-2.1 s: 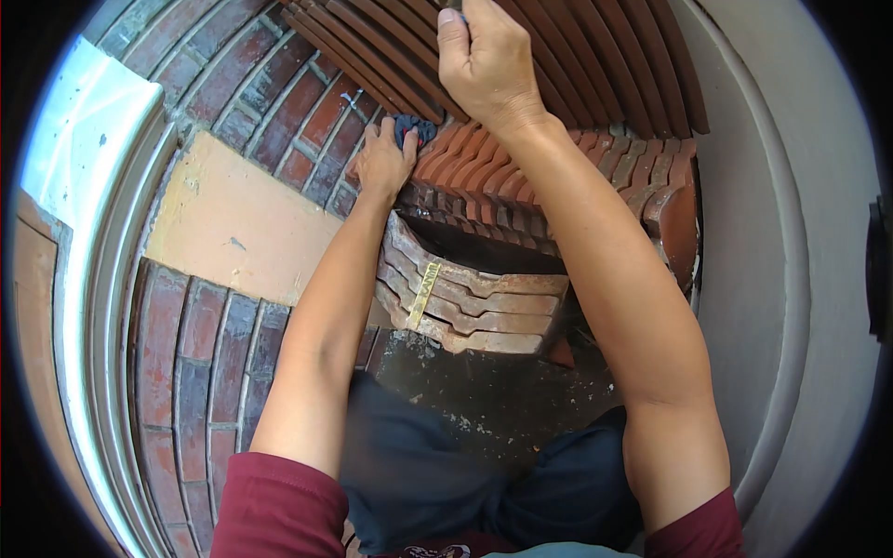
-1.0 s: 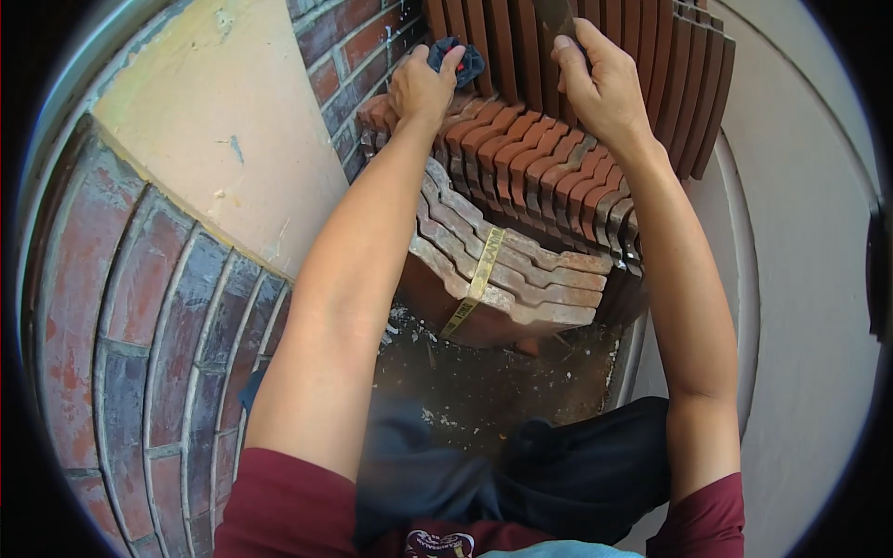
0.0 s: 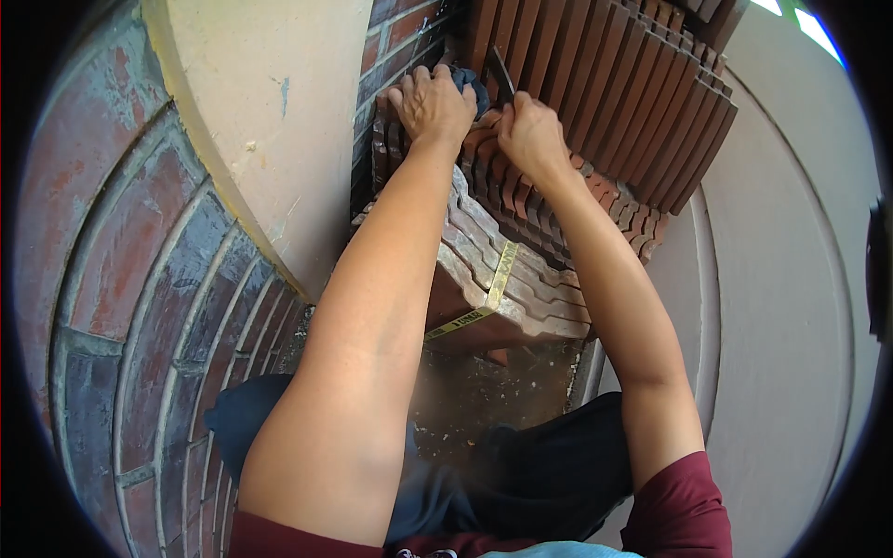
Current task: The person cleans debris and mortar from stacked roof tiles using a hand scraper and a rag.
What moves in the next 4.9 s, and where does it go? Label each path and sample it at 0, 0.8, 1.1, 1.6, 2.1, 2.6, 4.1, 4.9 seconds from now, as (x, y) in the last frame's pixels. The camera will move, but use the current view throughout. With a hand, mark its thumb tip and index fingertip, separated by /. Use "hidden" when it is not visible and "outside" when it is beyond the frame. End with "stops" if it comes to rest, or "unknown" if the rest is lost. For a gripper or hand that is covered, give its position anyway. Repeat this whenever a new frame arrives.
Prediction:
dark blue and red rag: (472, 88) (469, 85) (469, 83) (468, 84) (470, 83) (468, 84) (494, 71) (485, 84)
metal hand scraper with dark handle: (502, 80) (491, 88) (489, 97) (504, 48) (492, 98) (521, 86) (581, 80) (524, 87)
left hand: (465, 87)/(442, 75) (465, 85)/(443, 76) (467, 86)/(444, 77) (467, 85)/(443, 77) (468, 88)/(443, 71) (475, 98)/(467, 78) (502, 52)/(485, 46) (486, 73)/(469, 64)
right hand: (506, 107)/(514, 109) (498, 116)/(509, 111) (489, 125)/(505, 122) (491, 94)/(507, 88) (497, 123)/(507, 118) (519, 103)/(526, 108) (585, 102)/(592, 113) (534, 104)/(538, 110)

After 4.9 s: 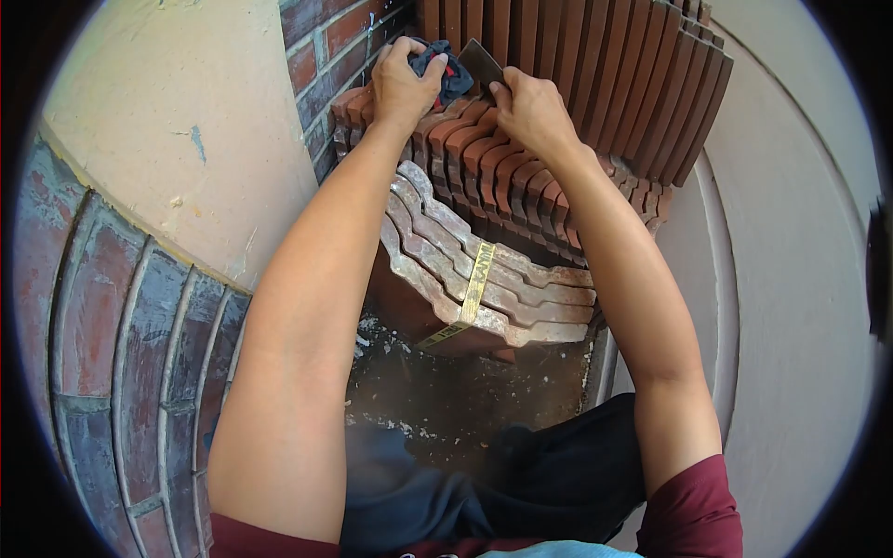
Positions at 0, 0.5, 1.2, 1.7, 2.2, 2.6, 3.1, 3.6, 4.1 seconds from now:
dark blue and red rag: (444, 71) (453, 34) (452, 62) (454, 59) (453, 70) (455, 77) (449, 87) (450, 93) (445, 85)
metal hand scraper with dark handle: (484, 67) (517, 58) (534, 68) (531, 68) (528, 73) (530, 77) (527, 74) (516, 80) (512, 85)
left hand: (442, 59)/(423, 53) (446, 21)/(424, 20) (450, 33)/(424, 35) (448, 31)/(421, 35) (450, 41)/(422, 46) (451, 48)/(424, 51) (447, 59)/(423, 61) (449, 76)/(425, 71) (438, 63)/(418, 60)
right hand: (498, 85)/(505, 90) (528, 82)/(534, 88) (545, 87)/(552, 97) (541, 88)/(548, 96) (539, 92)/(545, 98) (542, 96)/(549, 102) (537, 90)/(551, 99) (531, 98)/(542, 103) (528, 109)/(533, 110)

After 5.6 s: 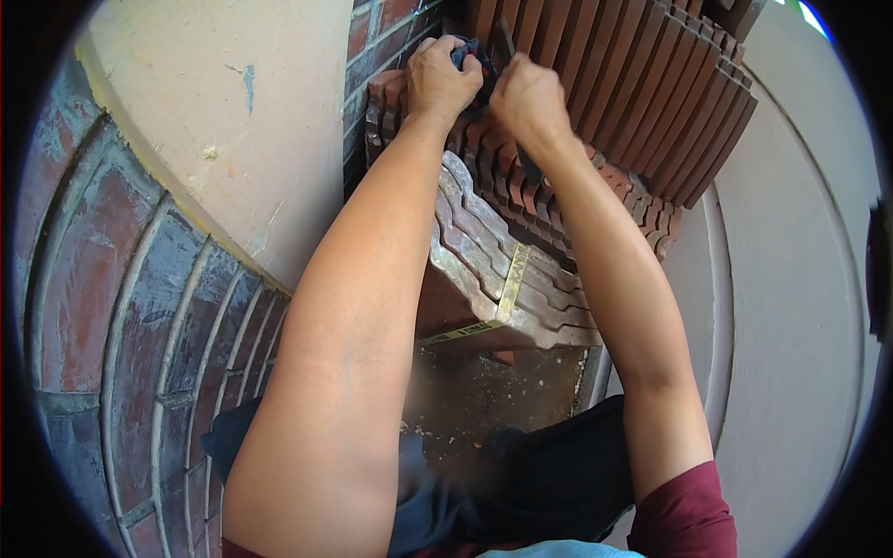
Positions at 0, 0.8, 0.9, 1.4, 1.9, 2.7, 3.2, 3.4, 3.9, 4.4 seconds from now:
dark blue and red rag: (473, 67) (494, 53) (494, 62) outside outside (465, 74) (486, 75) (484, 72) (478, 89) (476, 68)
metal hand scraper with dark handle: (504, 49) (590, 52) (587, 54) (603, 57) (624, 65) (565, 87) (548, 87) (535, 74) (503, 75) (528, 57)
left hand: (473, 54)/(460, 44) (491, 30)/(485, 23) (487, 51)/(479, 43) outside outside (459, 52)/(451, 43) (486, 62)/(478, 51) (481, 55)/(474, 42) (482, 75)/(463, 62) (470, 41)/(452, 33)
right hand: (505, 74)/(512, 77) (587, 79)/(592, 91) (586, 81)/(591, 92) (605, 84)/(610, 98) (628, 92)/(632, 104) (580, 111)/(582, 115) (560, 109)/(565, 117) (543, 97)/(549, 105) (512, 98)/(518, 103) (530, 80)/(535, 91)

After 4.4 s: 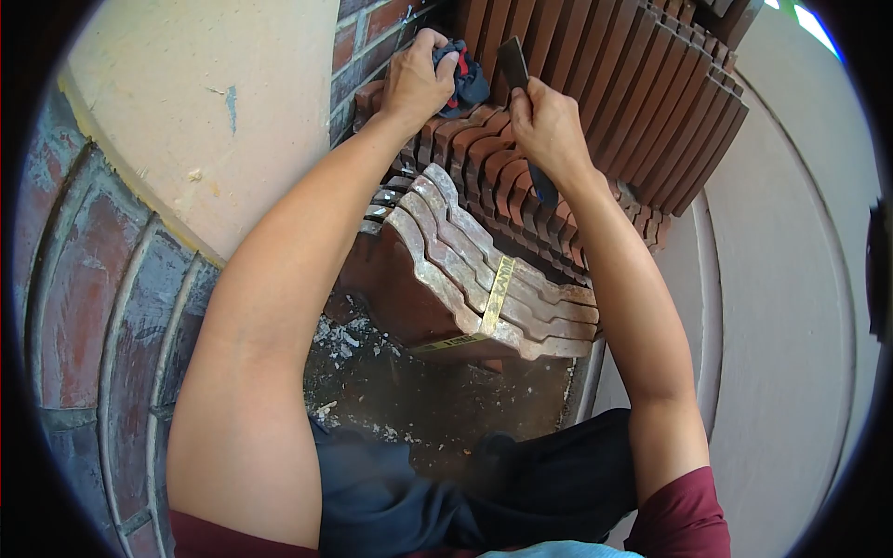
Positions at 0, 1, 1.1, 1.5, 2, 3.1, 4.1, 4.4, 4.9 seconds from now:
dark blue and red rag: (463, 78) (464, 71) (464, 81) (473, 97) (476, 92) (487, 47) (480, 86) (460, 89) (456, 94)
metal hand scraper with dark handle: (515, 67) (495, 57) (485, 81) (487, 91) (490, 87) (523, 123) (487, 103) (516, 88) (504, 90)
left hand: (457, 51)/(440, 42) (468, 66)/(447, 33) (468, 74)/(453, 42) (470, 79)/(465, 66) (472, 74)/(469, 62) (488, 4)/outside (473, 85)/(476, 73) (450, 69)/(457, 50) (463, 78)/(450, 69)
right hand: (517, 90)/(522, 102) (495, 95)/(499, 92) (491, 108)/(495, 103) (491, 116)/(494, 113) (491, 110)/(494, 107) (499, 47)/(504, 43) (490, 133)/(496, 130) (525, 126)/(526, 118) (514, 124)/(516, 119)

